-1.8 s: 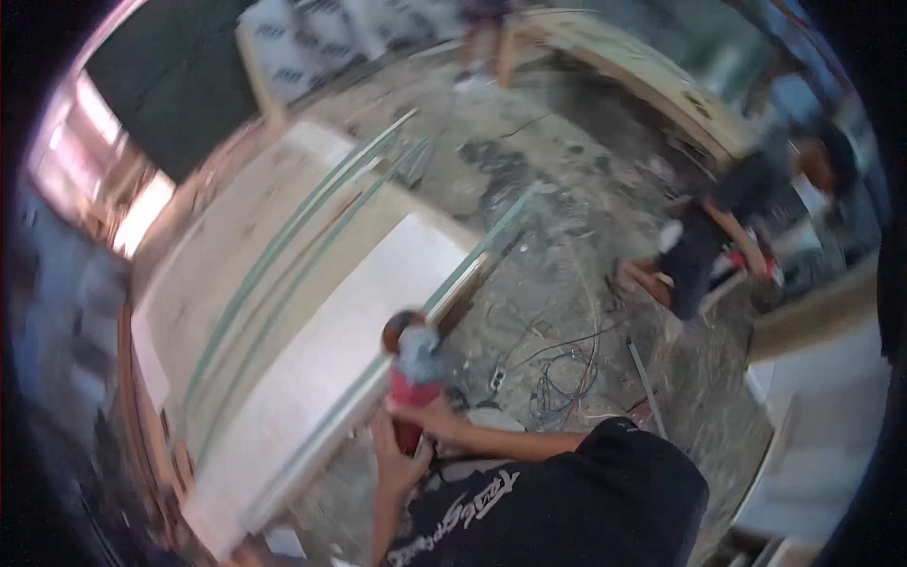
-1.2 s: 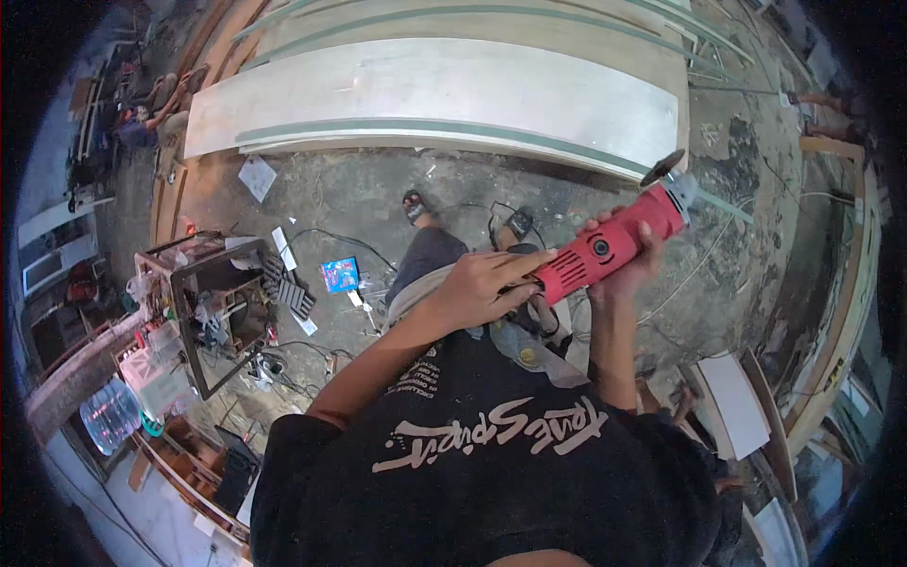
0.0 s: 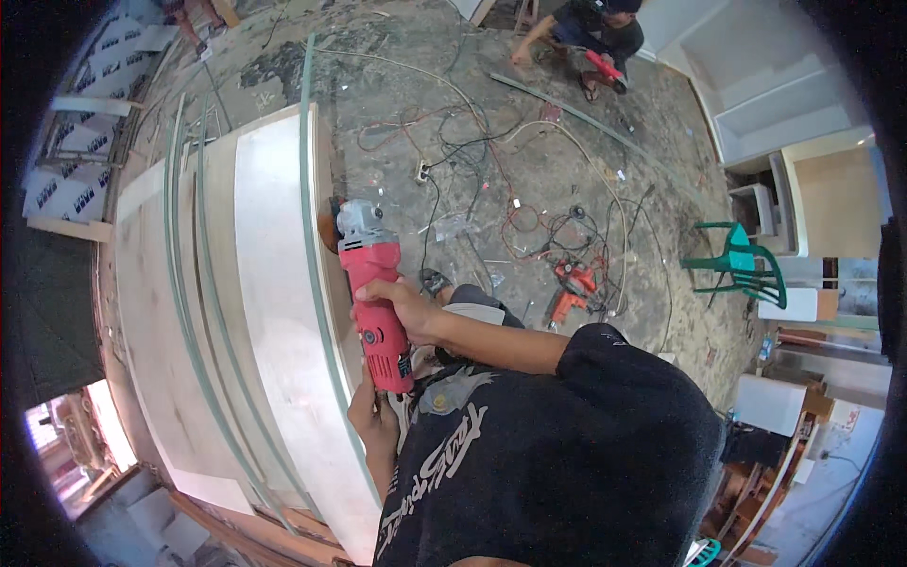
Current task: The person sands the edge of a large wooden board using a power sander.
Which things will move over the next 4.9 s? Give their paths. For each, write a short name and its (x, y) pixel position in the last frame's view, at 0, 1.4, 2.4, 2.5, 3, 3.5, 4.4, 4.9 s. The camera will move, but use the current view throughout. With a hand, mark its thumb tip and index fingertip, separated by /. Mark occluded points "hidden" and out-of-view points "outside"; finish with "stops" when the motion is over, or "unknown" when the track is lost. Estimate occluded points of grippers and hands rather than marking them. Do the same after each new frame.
red angle grinder: (374, 295) (392, 279) (387, 315) (396, 320) (410, 330) (363, 296) (361, 297) (356, 293)
long green strip: (315, 283) (315, 283) (315, 283) (315, 283) (334, 339) (321, 325) stops
left hand: (379, 383)/(367, 355) (399, 370)/(383, 345) (390, 424)/(379, 425) (371, 424)/(360, 426) (351, 376)/(337, 380) (353, 383)/(342, 390) stops
right hand: (361, 285)/(357, 290) (379, 267)/(373, 278) (373, 317)/(380, 313) (383, 322)/(390, 315) (404, 333)/(408, 325) (362, 306)/(365, 299) (359, 306)/(360, 300) (354, 302)/(357, 298)

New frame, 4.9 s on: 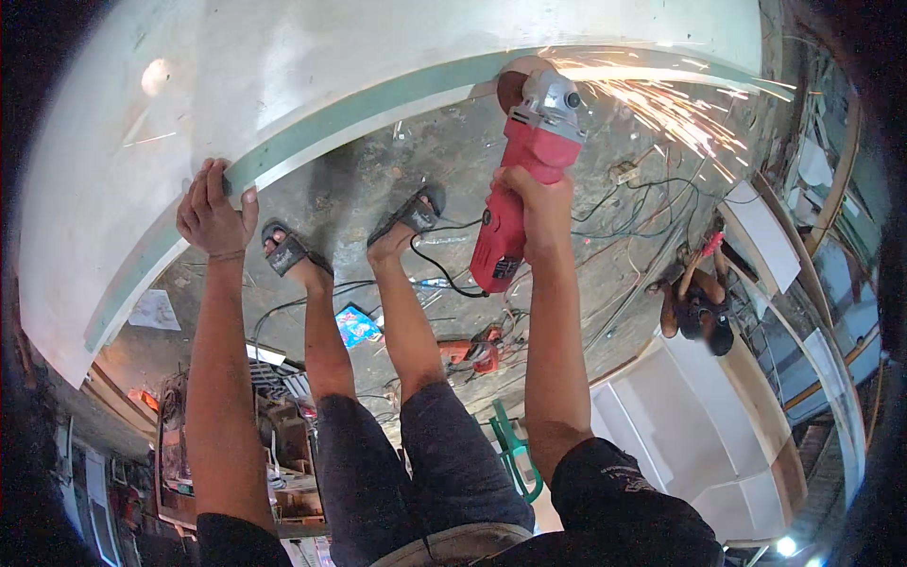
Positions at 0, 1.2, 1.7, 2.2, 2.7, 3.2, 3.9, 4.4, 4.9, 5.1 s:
red angle grinder: (527, 173) (533, 180) (545, 172) (534, 175) (534, 178) (547, 172) (548, 173) (536, 224) (477, 232) (430, 254)
long green strip: (414, 86) (417, 80) (417, 81) (418, 81) (413, 81) (408, 83) (417, 74) (333, 111) (265, 135) (259, 154)
left hand: (249, 179)/(219, 156) (246, 178)/(215, 156) (247, 180)/(215, 156) (246, 179)/(215, 156) (245, 179)/(214, 156) (246, 180)/(214, 156) (241, 175)/(212, 152) (264, 159)/(233, 139) (246, 162)/(220, 144) (228, 196)/(199, 183)
right hand: (504, 168)/(506, 166) (506, 173)/(512, 171) (521, 167)/(520, 165) (507, 172)/(514, 168) (508, 178)/(515, 172) (523, 167)/(525, 166) (524, 167)/(526, 166) (543, 200)/(535, 195) (476, 218)/(480, 200) (409, 246)/(421, 225)

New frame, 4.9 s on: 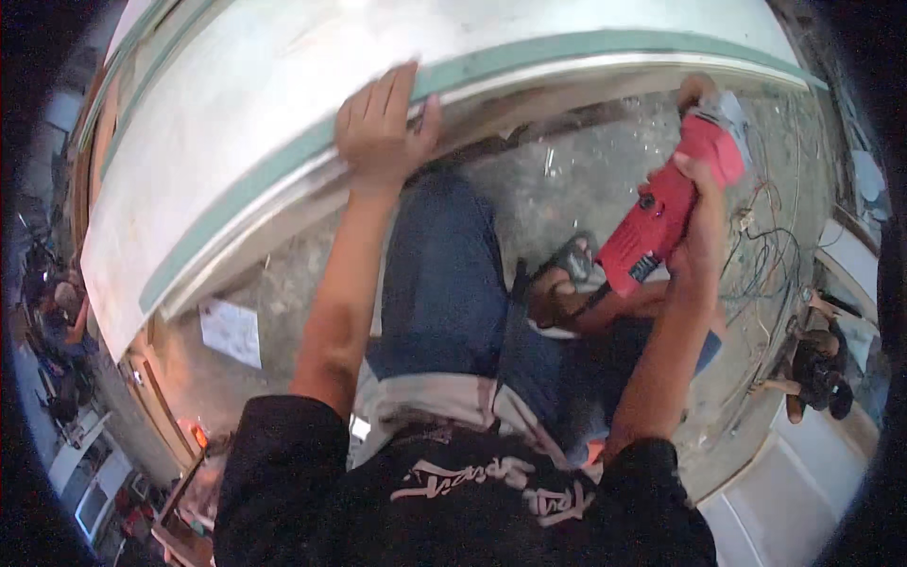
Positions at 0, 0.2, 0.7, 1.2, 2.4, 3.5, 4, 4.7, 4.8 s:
red angle grinder: (677, 191) (645, 198) (586, 221) (538, 219) (504, 201) (495, 196) (497, 199) (529, 207) (532, 206)
long green strip: (461, 69) (452, 85) (373, 116) (446, 87) (470, 61) (480, 55) (488, 53) (462, 82) (460, 81)
left hand: (430, 98)/(407, 72) (398, 132)/(372, 101) (372, 154)/(348, 139) (209, 205)/(227, 195) (219, 195)/(223, 192) (203, 204)/(220, 189) (205, 199)/(225, 185) (209, 212)/(225, 201) (212, 209)/(227, 198)
right hand: (678, 159)/(670, 162) (628, 174)/(626, 176) (559, 207)/(571, 201) (508, 227)/(526, 202) (472, 209)/(505, 173) (460, 210)/(498, 175) (469, 211)/(507, 179) (499, 221)/(527, 184) (500, 221)/(524, 185)

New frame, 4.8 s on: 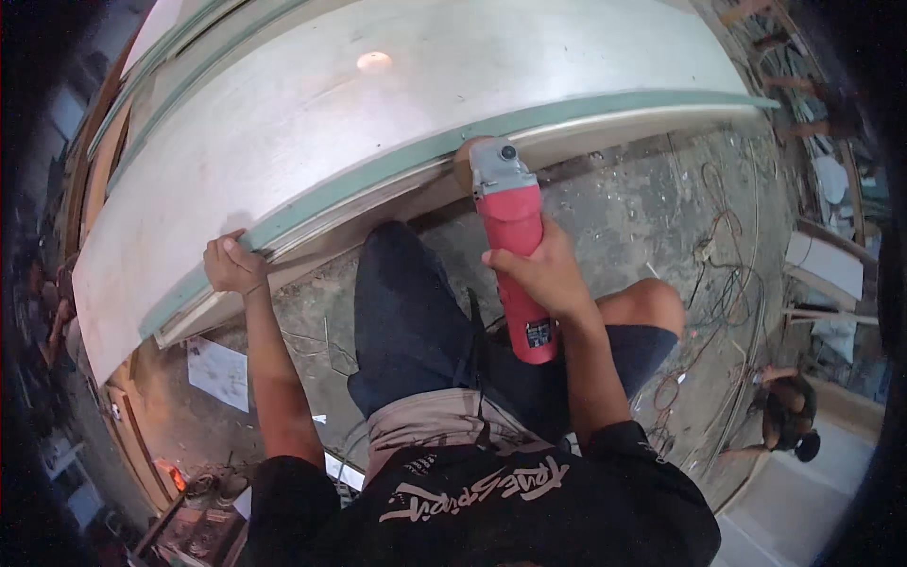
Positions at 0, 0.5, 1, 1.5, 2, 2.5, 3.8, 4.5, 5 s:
red angle grinder: (516, 241) (516, 236) (522, 230) (527, 219) (522, 222) (534, 220) (538, 223) (522, 223) (522, 220)
long green strip: (453, 139) (446, 144) (444, 145) (447, 143) (442, 144) (439, 145) (424, 150) (437, 145) (446, 140)
left hand: (227, 234)/(240, 227) (230, 232)/(243, 225) (230, 231)/(243, 224) (229, 232)/(242, 225) (228, 232)/(242, 225) (227, 233)/(241, 224) (230, 221)/(249, 219) (356, 178)/(360, 167) (243, 245)/(219, 228)
right hand: (490, 253)/(508, 225) (489, 243)/(501, 226) (495, 229)/(505, 221) (499, 214)/(512, 205) (494, 216)/(505, 209) (506, 216)/(519, 212) (513, 221)/(524, 216) (499, 226)/(510, 217) (499, 216)/(509, 211)

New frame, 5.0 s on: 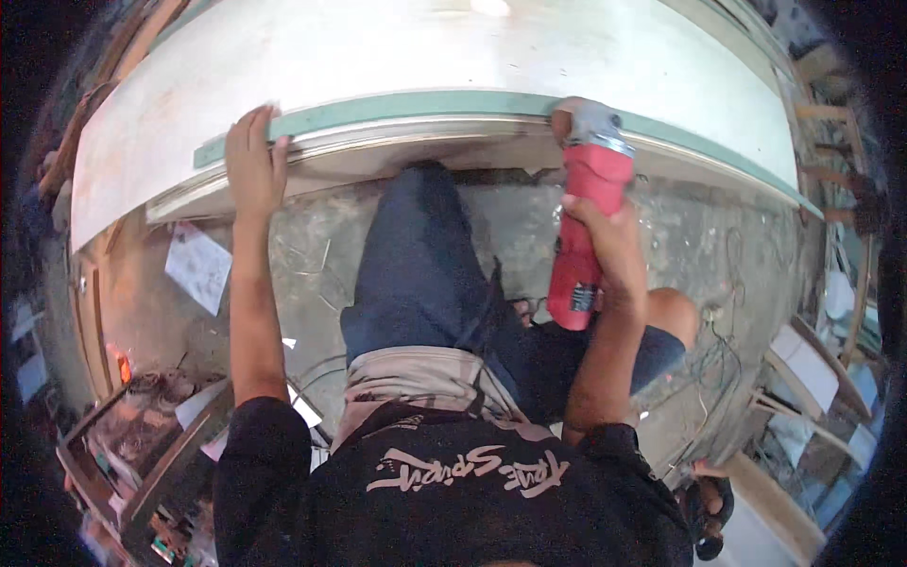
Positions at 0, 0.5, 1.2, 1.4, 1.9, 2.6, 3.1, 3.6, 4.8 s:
red angle grinder: (591, 207) (572, 206) (562, 211) (561, 210) (573, 208) (572, 213) (576, 209) (565, 206) (380, 232)
long green strip: (539, 105) (538, 108) (519, 104) (516, 104) (507, 104) (504, 104) (512, 108) (489, 103) (495, 105)
left hand: (288, 127)/(268, 102) (282, 126)/(282, 104) (282, 124)/(284, 101) (283, 125)/(284, 100) (277, 128)/(278, 103) (278, 129)/(276, 103) (278, 131)/(276, 105) (284, 128)/(278, 104) (226, 150)/(227, 125)
right hand: (572, 194)/(580, 194) (547, 194)/(561, 187) (535, 200)/(548, 191) (535, 201)/(548, 193) (546, 208)/(559, 195) (545, 218)/(563, 201) (546, 224)/(562, 205) (539, 222)/(555, 202) (350, 239)/(379, 211)

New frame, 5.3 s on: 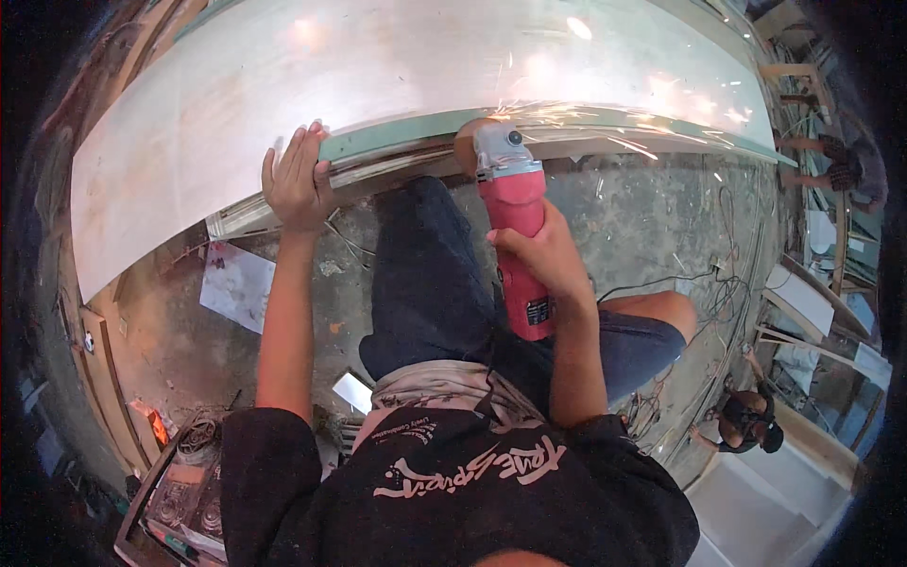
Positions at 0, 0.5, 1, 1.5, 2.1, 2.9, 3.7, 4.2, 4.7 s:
red angle grinder: (516, 221) (528, 212) (530, 236) (494, 273) (443, 234) (435, 228) (486, 204) (441, 223) (437, 235)
long green strip: (595, 118) (580, 115) (550, 115) (570, 116) (606, 115) (613, 118) (646, 137) (615, 116) (598, 111)
left hand: (325, 151)/(321, 126) (325, 150)/(322, 128) (331, 148)/(331, 126) (489, 190)/(490, 148) (598, 164)/(590, 105) (606, 174)/(600, 118) (634, 184)/(635, 127) (630, 172)/(605, 120) (609, 171)/(607, 120)
right hand: (494, 231)/(505, 205) (508, 219)/(521, 196) (508, 255)/(522, 225) (455, 259)/(467, 209) (410, 264)/(437, 210) (408, 259)/(429, 219) (436, 223)/(456, 196) (412, 252)/(428, 208) (413, 268)/(428, 224)

